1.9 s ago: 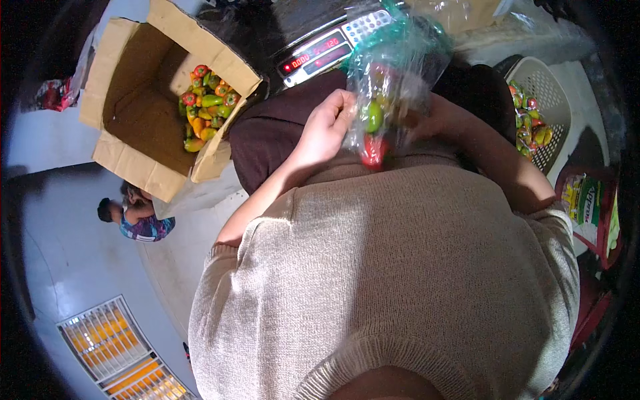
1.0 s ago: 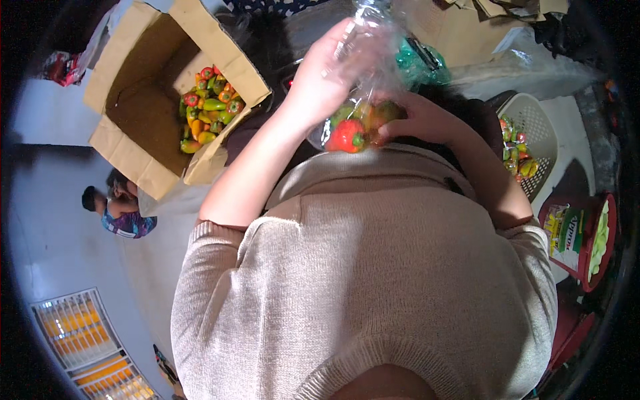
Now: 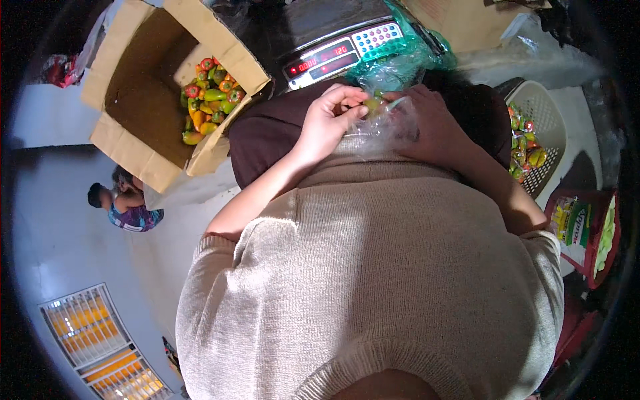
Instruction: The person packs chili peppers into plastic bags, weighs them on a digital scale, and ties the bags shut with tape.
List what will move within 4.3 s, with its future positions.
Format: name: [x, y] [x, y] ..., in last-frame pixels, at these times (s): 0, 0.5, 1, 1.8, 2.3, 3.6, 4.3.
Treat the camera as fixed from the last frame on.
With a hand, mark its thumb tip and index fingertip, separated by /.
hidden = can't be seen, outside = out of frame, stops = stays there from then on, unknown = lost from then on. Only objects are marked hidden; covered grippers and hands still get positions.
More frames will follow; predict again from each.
clear bag of chili peppers: [382, 115] [391, 115] [386, 103] [396, 91] [391, 96] [406, 119] [378, 147]
left hand: [364, 112]/[363, 96] [368, 102]/[366, 99] [360, 116]/[373, 99] [370, 118]/[371, 112] [375, 131]/[390, 113] [406, 97]/[411, 88] [411, 93]/[414, 72]
right hand: [396, 140]/[389, 96] [405, 102]/[406, 65] [392, 117]/[392, 82] [408, 102]/[402, 79] [400, 99]/[395, 58] [386, 93]/[353, 45] [370, 149]/[351, 146]

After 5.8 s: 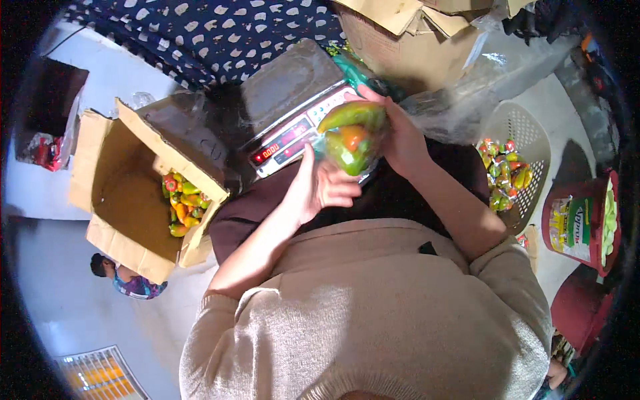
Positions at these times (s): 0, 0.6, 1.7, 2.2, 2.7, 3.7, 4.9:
clear bag of chili peppers: [352, 135] [345, 157] [353, 203] [355, 203] [312, 163] [332, 181] [326, 188]
left hand: [319, 151]/[338, 153] [338, 179]/[340, 160] [335, 186]/[321, 164] [311, 182]/[305, 179] [321, 174]/[329, 178] [316, 179]/[315, 192] [291, 176]/[296, 192]
right hand: [385, 104]/[356, 95] [359, 133]/[348, 108] [335, 186]/[324, 163] [354, 191]/[329, 154] [321, 177]/[312, 131] [315, 163]/[306, 111] [323, 161]/[316, 126]

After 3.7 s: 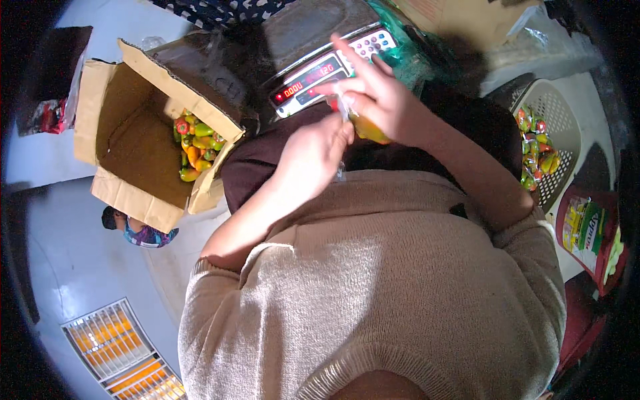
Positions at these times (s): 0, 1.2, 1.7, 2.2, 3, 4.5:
clear bag of chili peppers: [364, 122] [354, 131] [340, 136] [346, 119] [358, 116] [377, 121]
left hand: [345, 118]/[342, 133] [316, 114]/[320, 132] [300, 97]/[291, 89] [359, 114]/[351, 108] [361, 106]/[349, 105] [351, 103]/[354, 104]
right hand: [346, 99]/[338, 41] [354, 99]/[347, 61] [346, 153]/[338, 103] [354, 132]/[357, 84] [362, 105]/[351, 75] [366, 105]/[360, 94]

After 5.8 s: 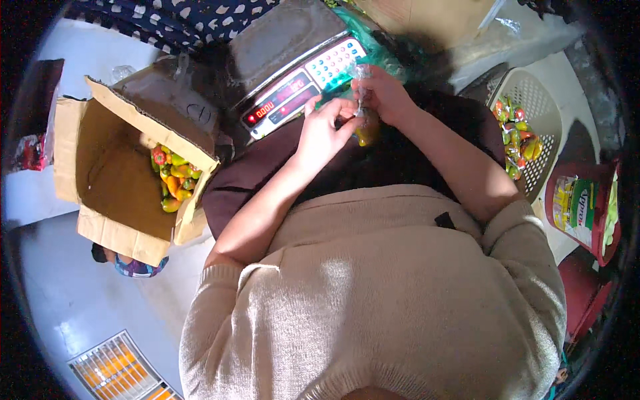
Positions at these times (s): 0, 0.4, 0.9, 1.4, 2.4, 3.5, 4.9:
clear bag of chili peppers: [365, 126] [366, 128] [361, 89] [337, 142] [336, 132] [315, 103] [305, 112]
left hand: [356, 121]/[354, 109] [356, 122]/[356, 115] [353, 118]/[345, 92] [344, 124]/[345, 107] [331, 140]/[334, 133] [316, 118]/[318, 116] [280, 113]/[291, 114]
right hand: [356, 80]/[354, 71] [354, 86]/[352, 71] [321, 111]/[305, 94] [314, 111]/[296, 99] [328, 110]/[314, 97] [340, 113]/[331, 106] [407, 48]/[406, 40]

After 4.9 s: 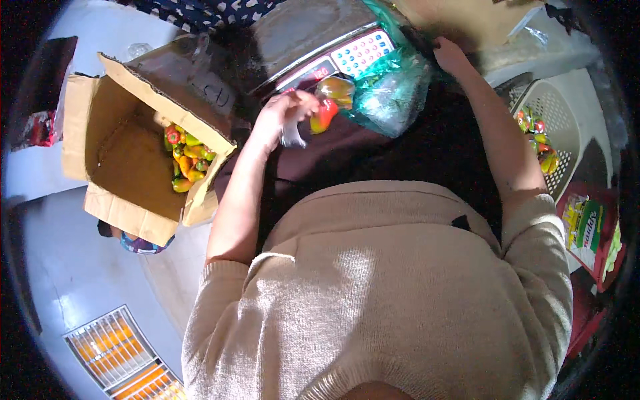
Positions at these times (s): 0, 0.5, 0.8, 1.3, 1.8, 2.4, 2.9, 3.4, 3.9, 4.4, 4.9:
clear bag of chili peppers: [328, 102] [314, 95] [318, 98] [339, 106] [348, 112] [389, 96] [552, 145] [532, 128] hidden hidden hidden
black-handled scissors: hidden [451, 43] [351, 125] [360, 118] [372, 85] [379, 87] [386, 89] stops
small scrap of clear plastic: hidden hidden hidden hidden hidden [362, 123] [352, 134] [364, 140] hidden hidden hidden
left hand: [301, 101]/[313, 103] [294, 99]/[291, 101] [297, 103]/[300, 114] [321, 117]/[321, 127] [345, 136]/[339, 94] [368, 150]/[361, 91] [358, 150]/[365, 118] [347, 142]/[354, 138] [343, 190]/[318, 153] [349, 172]/[352, 155] [357, 126]/[358, 111]
right hand: [434, 46]/[434, 38] [449, 51]/[446, 31] [366, 125]/[363, 125] [354, 115]/[356, 115] [379, 99]/[379, 93] [403, 61]/[367, 61] [570, 145]/[554, 128] [527, 133]/[532, 127] unknown

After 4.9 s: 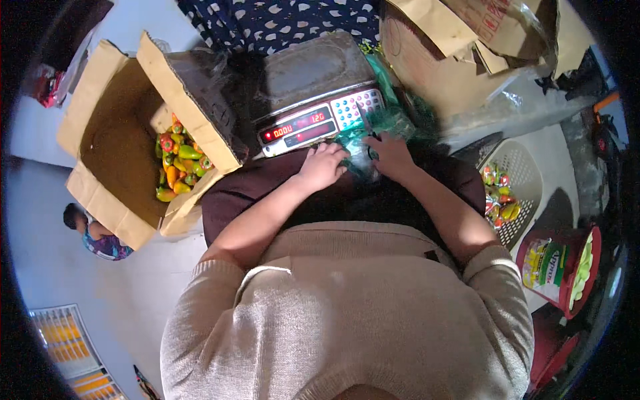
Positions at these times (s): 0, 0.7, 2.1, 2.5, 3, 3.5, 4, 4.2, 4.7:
black-handled scissors: [371, 142] [396, 104] hidden hidden hidden hidden hidden hidden hidden
empty clear plastic bag: hidden hidden [335, 170] [331, 168] [297, 150] [324, 186] [331, 146] [348, 139] [349, 171]
left hand: [342, 171]/[345, 157] [312, 170]/[314, 164] [324, 173]/[320, 167] [318, 165]/[319, 160] [247, 109]/[248, 106] [343, 142]/[335, 129] [296, 107]/[301, 114] [305, 114]/[306, 119] [343, 163]/[336, 165]
right hand: [377, 154]/[373, 142] [396, 108]/[396, 94] [348, 175]/[347, 152] [345, 169]/[350, 149] [360, 147]/[357, 144] [344, 142]/[338, 111] [382, 114]/[377, 100] [394, 110]/[398, 97] [344, 160]/[353, 160]

